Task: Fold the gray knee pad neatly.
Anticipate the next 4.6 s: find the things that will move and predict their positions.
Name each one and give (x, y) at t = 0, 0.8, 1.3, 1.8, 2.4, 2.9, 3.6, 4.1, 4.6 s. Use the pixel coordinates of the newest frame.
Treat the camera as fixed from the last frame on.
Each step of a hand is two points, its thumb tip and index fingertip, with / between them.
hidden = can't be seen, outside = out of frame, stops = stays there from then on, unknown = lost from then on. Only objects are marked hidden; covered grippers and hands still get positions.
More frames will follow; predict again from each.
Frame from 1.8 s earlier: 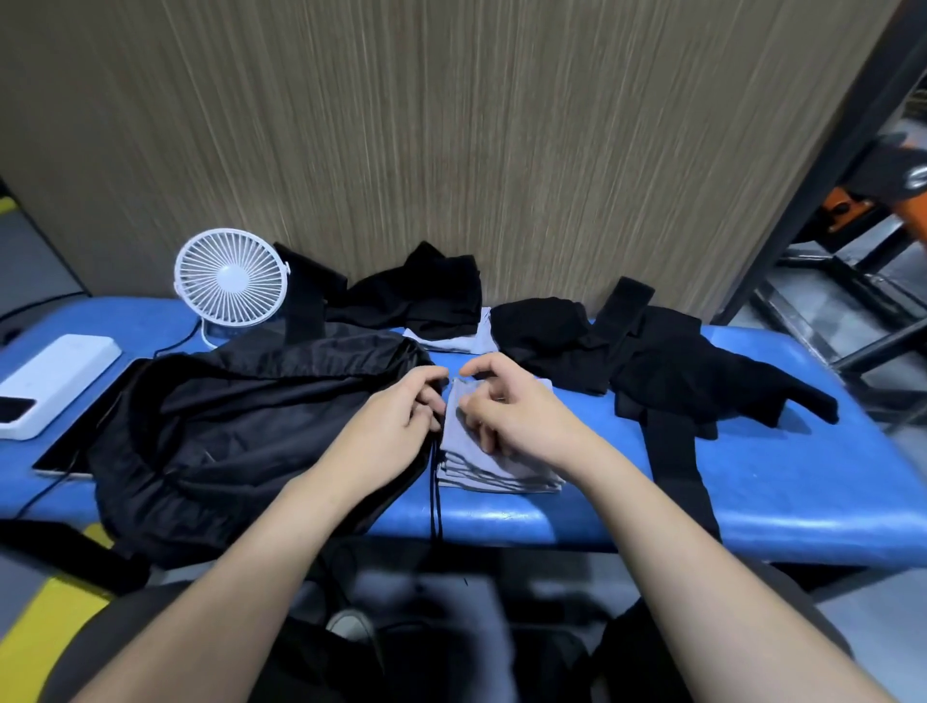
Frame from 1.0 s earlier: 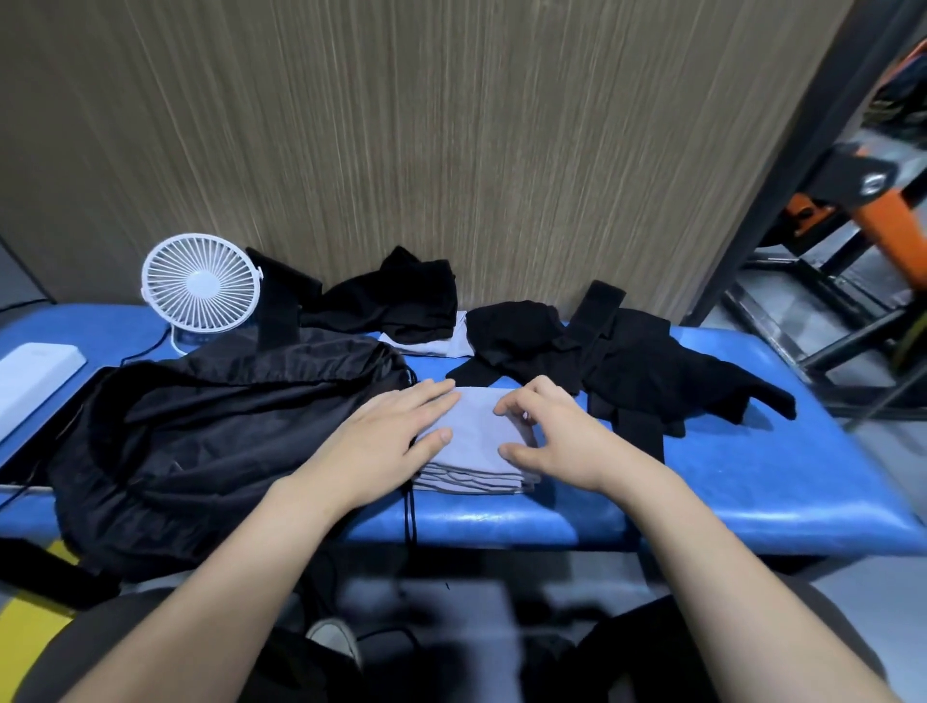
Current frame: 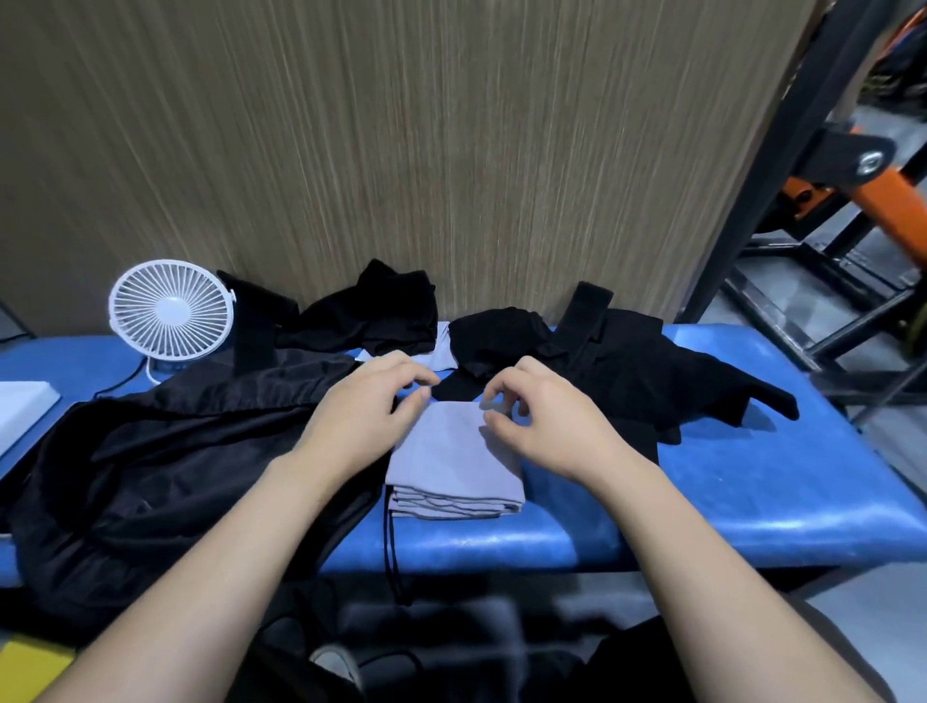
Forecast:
gray knee pad: (432, 352) (428, 345) (413, 333) (389, 312) (365, 298) (392, 349) (512, 409) (536, 442) (530, 452)
left hand: (427, 390)/(435, 382) (406, 352)/(401, 352) (374, 300)/(384, 292) (334, 297)/(341, 270) (221, 257)/(241, 235) (263, 299)/(243, 272) (401, 397)/(431, 395) (410, 435)/(430, 431) (436, 429)/(400, 440)
right hand: (485, 412)/(486, 401) (469, 375)/(468, 367) (426, 361)/(468, 299) (396, 336)/(386, 325) (451, 294)/(464, 298) (501, 351)/(490, 357) (628, 411)/(595, 396) (656, 421)/(620, 411) (632, 417)/(606, 412)

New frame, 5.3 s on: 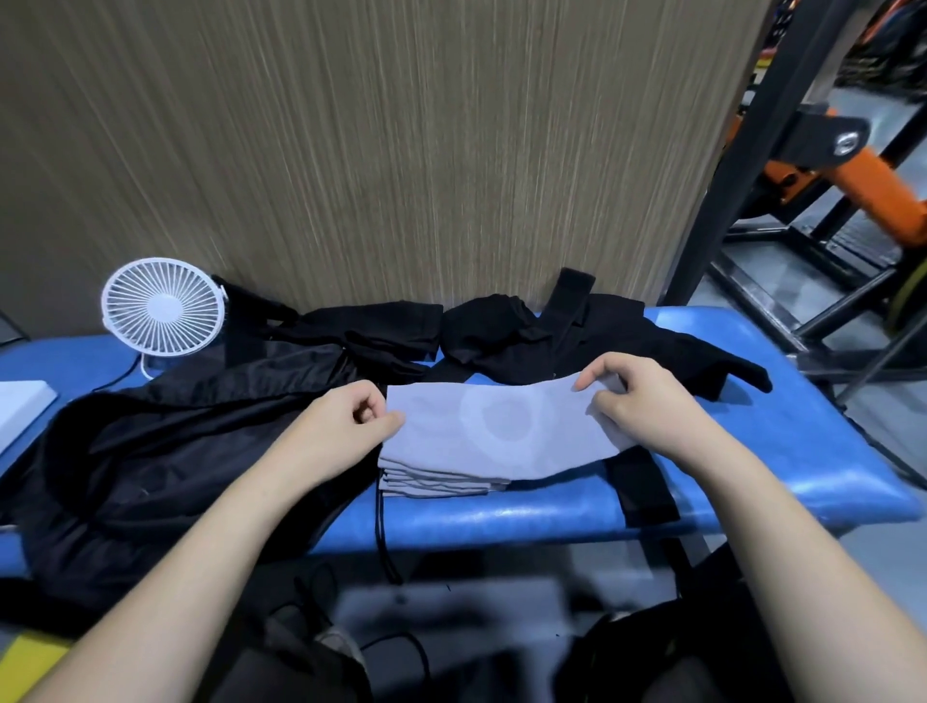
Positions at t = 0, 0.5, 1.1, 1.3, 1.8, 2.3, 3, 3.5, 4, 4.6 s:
gray knee pad: (501, 425) (468, 427) (388, 429) (415, 422) (430, 421) (436, 430) (486, 438) (462, 439) (460, 434) (464, 441)
stack of folded gray knee pads: (439, 483) (439, 483) (439, 483) (439, 483) (447, 482) (447, 485) (501, 499) (476, 494) (476, 493) (463, 500)
left hand: (401, 418)/(373, 424) (394, 409)/(388, 389) (385, 395)/(384, 412) (379, 397)/(378, 363) (425, 417)/(419, 370) (435, 434)/(426, 384) (492, 439)/(481, 391) (456, 438)/(454, 389) (457, 435)/(453, 384) (445, 429)/(442, 370)
right hand: (602, 398)/(581, 391) (519, 378)/(497, 358) (400, 393)/(396, 362) (456, 371)/(436, 357) (443, 436)/(450, 382) (443, 447)/(453, 390) (494, 456)/(497, 403) (475, 453)/(479, 393) (476, 449)/(482, 390) (489, 439)/(494, 410)

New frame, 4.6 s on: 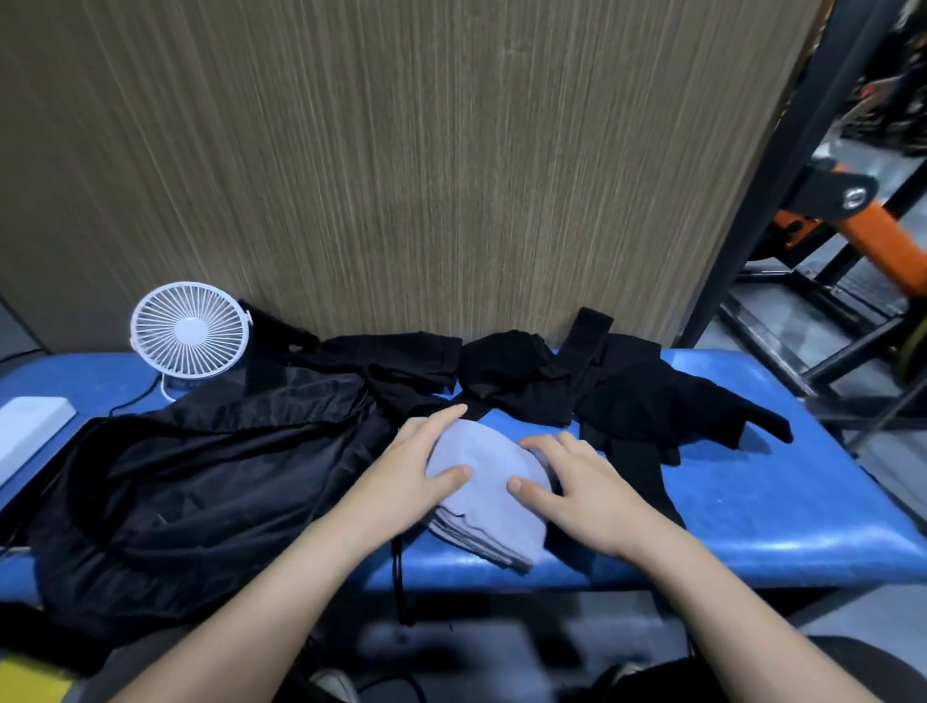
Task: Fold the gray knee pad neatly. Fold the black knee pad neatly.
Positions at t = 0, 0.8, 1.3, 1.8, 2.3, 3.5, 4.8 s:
gray knee pad: (490, 483) (431, 466) (374, 467) (378, 471) (363, 480) stops
stack of folded gray knee pads: (478, 539) (417, 526) (378, 516) (408, 498) (404, 459) stops
black knee pad with gray ring: (404, 393) (404, 393) (404, 393) (404, 393) (399, 359) (526, 411) (583, 463)
black drawstring bag: (210, 486) (187, 486) (135, 476) (153, 486) stops
left hand: (466, 467)/(465, 406) (382, 446)/(413, 404) (334, 444)/(365, 409) (391, 382)/(380, 373) (370, 370)/(383, 355) (387, 427)/(426, 416) (469, 457)/(492, 433)
right hand: (511, 480)/(514, 449) (426, 510)/(451, 483) (375, 506)/(402, 480) (422, 480)/(442, 472) (434, 386)/(433, 348) (660, 434)/(642, 400) (680, 465)/(663, 460)

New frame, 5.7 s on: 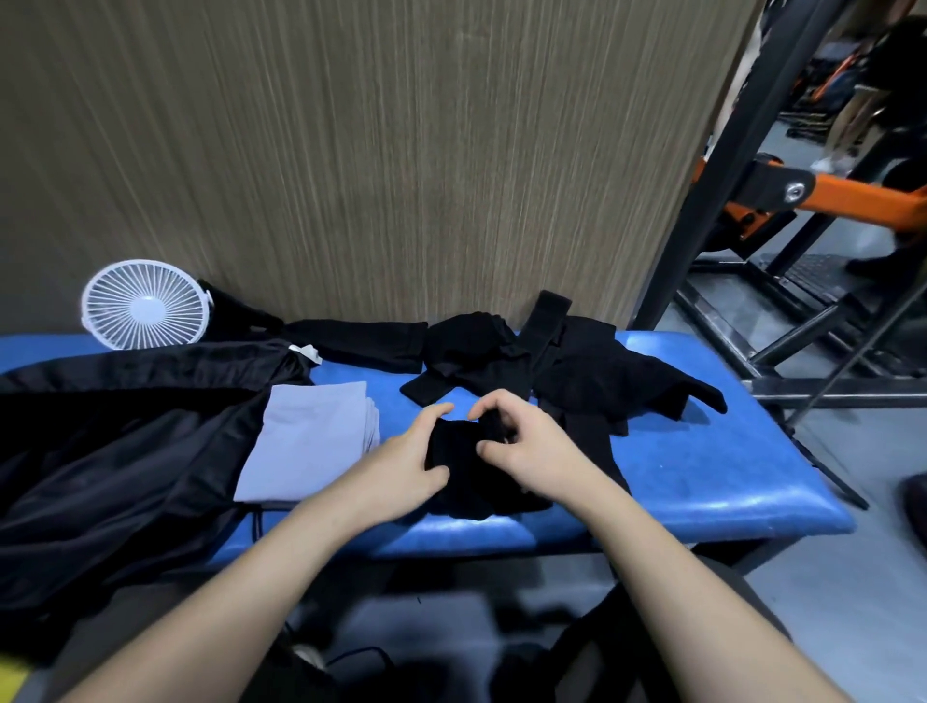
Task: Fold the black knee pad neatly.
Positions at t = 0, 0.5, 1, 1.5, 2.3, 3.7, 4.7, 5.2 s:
black knee pad with gray ring: (475, 471) (458, 472) (466, 470) (454, 472) (451, 467) (441, 457) stops
black knee pad with gray ring: (620, 380) (620, 380) (620, 380) (620, 380) (620, 380) (660, 367) (683, 385) (688, 377)
left hand: (445, 464)/(454, 398) (457, 457)/(449, 393) (429, 467)/(454, 428) (404, 469)/(431, 442) (404, 462)/(427, 437) (555, 394)/(559, 371) (557, 385)/(566, 369) (546, 362)/(543, 352)
right hand: (481, 445)/(472, 419) (482, 440)/(458, 410) (497, 475)/(485, 448) (477, 475)/(480, 429) (471, 478)/(475, 419) (709, 411)/(697, 383) (754, 423)/(719, 409) (736, 397)/(742, 416)

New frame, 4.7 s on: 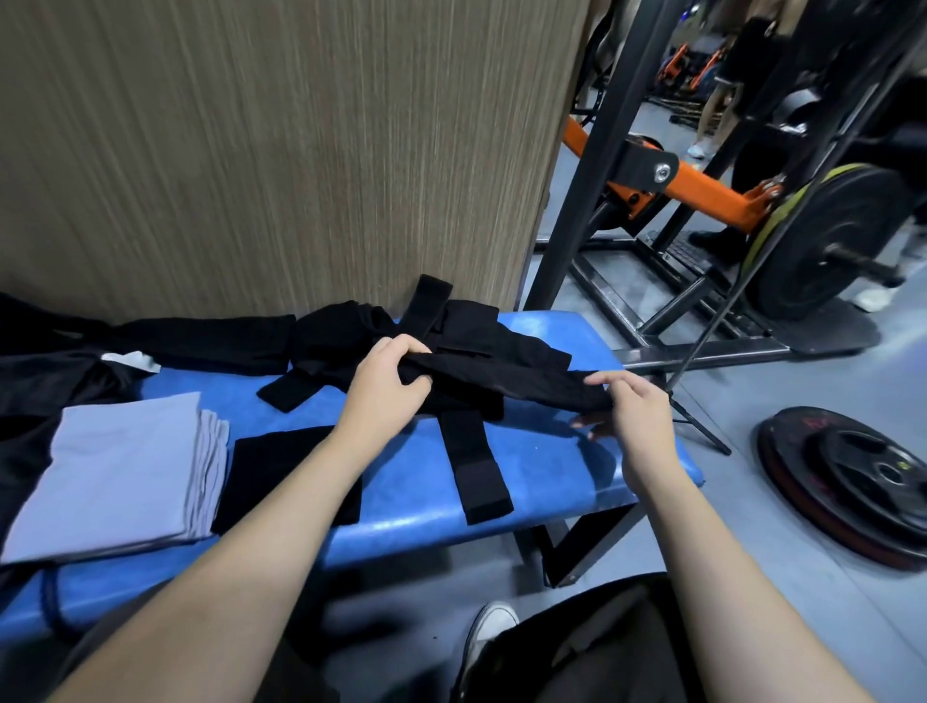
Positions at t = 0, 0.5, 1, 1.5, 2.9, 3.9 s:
black knee pad with gray ring: (504, 380) (509, 371) (509, 402) (461, 413) (309, 425) (262, 477)
left hand: (426, 376)/(434, 360) (413, 354)/(406, 343) (434, 393)/(447, 365) (437, 408)/(444, 367) (288, 408)/(301, 404) (253, 463)/(272, 439)
right hand: (615, 398)/(585, 387) (600, 374)/(604, 393) (599, 397)/(576, 395) (491, 376)/(474, 362) (373, 425)/(366, 399) (343, 457)/(344, 438)

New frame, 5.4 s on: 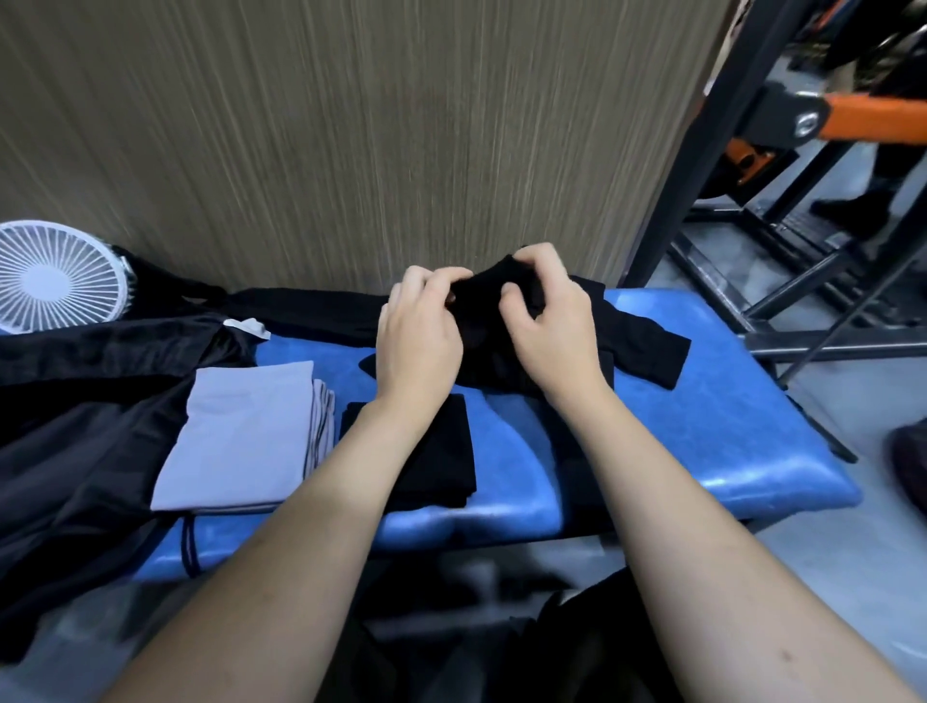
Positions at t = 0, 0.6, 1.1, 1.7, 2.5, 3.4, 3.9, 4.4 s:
black knee pad with gray ring: (490, 307) (546, 337) (528, 368) (513, 358) (515, 331) (519, 327) (513, 312) (519, 332)
left hand: (434, 307)/(465, 273) (509, 293)/(520, 287) (444, 305)/(439, 293) (374, 325)/(418, 282) (375, 322)/(418, 283) (424, 331)/(440, 314) (416, 307)/(402, 275) (427, 332)/(446, 308)
right hand: (511, 286)/(511, 271) (582, 298)/(595, 305) (590, 352)/(599, 343) (603, 377)/(602, 374) (635, 377)/(605, 319) (622, 315)/(610, 320) (625, 325)/(634, 257) (605, 330)/(615, 339)

